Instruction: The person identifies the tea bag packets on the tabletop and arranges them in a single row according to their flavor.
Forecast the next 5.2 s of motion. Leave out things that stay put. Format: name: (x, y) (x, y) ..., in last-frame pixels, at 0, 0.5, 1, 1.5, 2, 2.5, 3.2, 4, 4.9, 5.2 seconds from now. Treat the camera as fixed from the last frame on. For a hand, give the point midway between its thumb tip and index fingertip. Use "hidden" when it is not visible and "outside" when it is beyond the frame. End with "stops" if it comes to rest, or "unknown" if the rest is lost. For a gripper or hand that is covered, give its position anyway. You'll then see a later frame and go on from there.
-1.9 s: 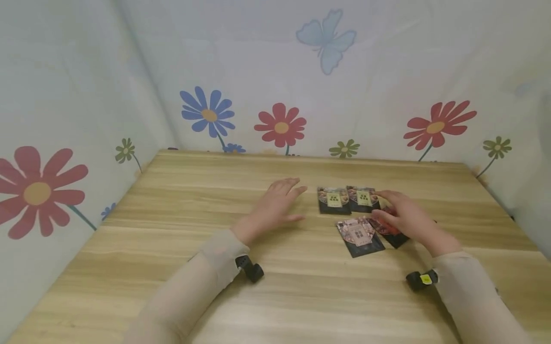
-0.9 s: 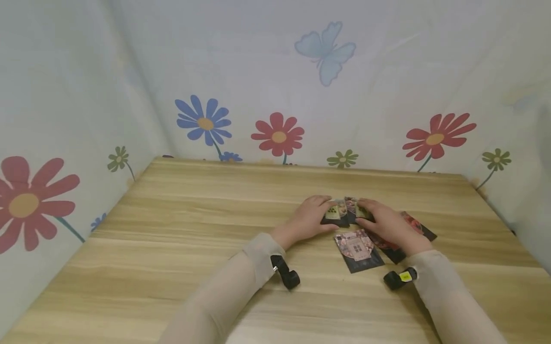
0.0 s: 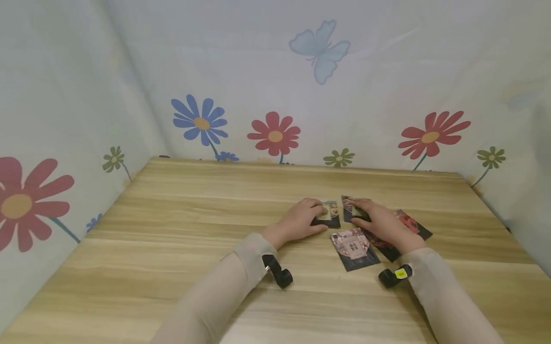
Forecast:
black tea packet with yellow-green label: (325, 214) (321, 216) (311, 221) (300, 224) (288, 228) (275, 229) (259, 232) (254, 235) stops
black tea packet with yellow-green label: (357, 209) (357, 209) (358, 209) hidden hidden hidden (358, 209) (356, 209) (343, 213) (338, 216)
left hand: (321, 218) (316, 220) (306, 225) (294, 229) (284, 233) (272, 236) (256, 238) (263, 240) unknown

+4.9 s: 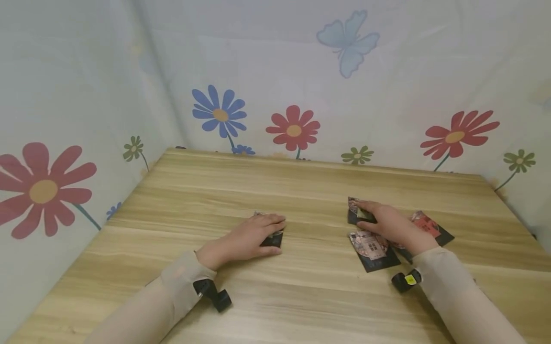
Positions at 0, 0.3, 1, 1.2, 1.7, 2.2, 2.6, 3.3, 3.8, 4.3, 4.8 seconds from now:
black tea packet with yellow-green label: (362, 212) (357, 215) (341, 220) (336, 221) (324, 225) (310, 230) (302, 234) stops
black tea packet with pale pink label: (374, 250) (374, 250) (374, 250) (374, 250) (374, 250) (374, 250) (374, 250) (374, 250) (374, 250) (374, 250) (359, 257)
right hand: (349, 211) (344, 216) (330, 219) (325, 220) (312, 225) (299, 231) (289, 234) (285, 234) (313, 227) (342, 237) (344, 253)

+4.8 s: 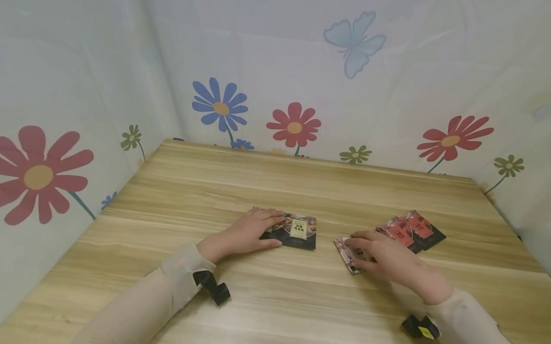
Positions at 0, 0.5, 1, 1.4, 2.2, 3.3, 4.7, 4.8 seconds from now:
black tea packet with pale pink label: (356, 253) (356, 250) (350, 247) (347, 243) (340, 239) (333, 238) stops
right hand: (342, 249) (345, 248) (339, 244) (335, 241) (327, 240) (324, 238) (388, 237) (389, 237)

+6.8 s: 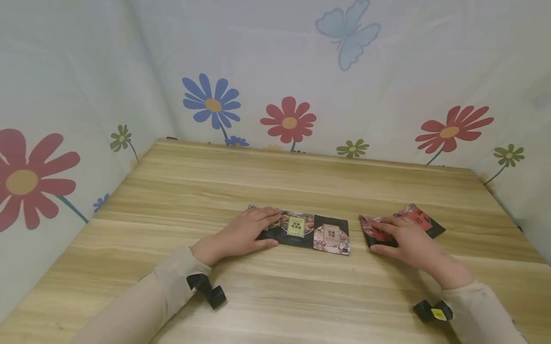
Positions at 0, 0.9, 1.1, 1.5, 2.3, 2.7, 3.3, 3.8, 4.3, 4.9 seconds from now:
black tea packet with red label: (379, 233) (370, 235) stops
right hand: (363, 233) (355, 237) (354, 238) (352, 239) (363, 233) (385, 224) (398, 220) stops

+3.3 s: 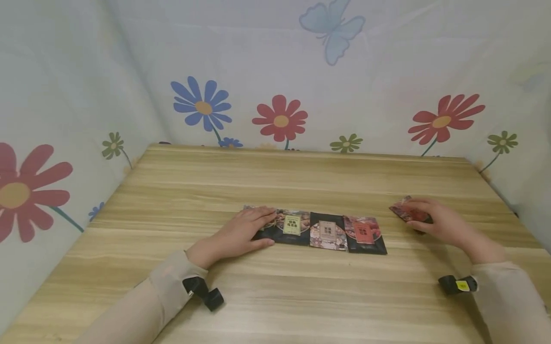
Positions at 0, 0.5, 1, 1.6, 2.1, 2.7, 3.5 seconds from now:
black tea packet with red label: (413, 213) (414, 212) (413, 214) (411, 218) (407, 221) (403, 224) (398, 232)
right hand: (394, 214) (398, 213) (398, 213) (395, 216) (392, 218) (389, 224) (384, 231)

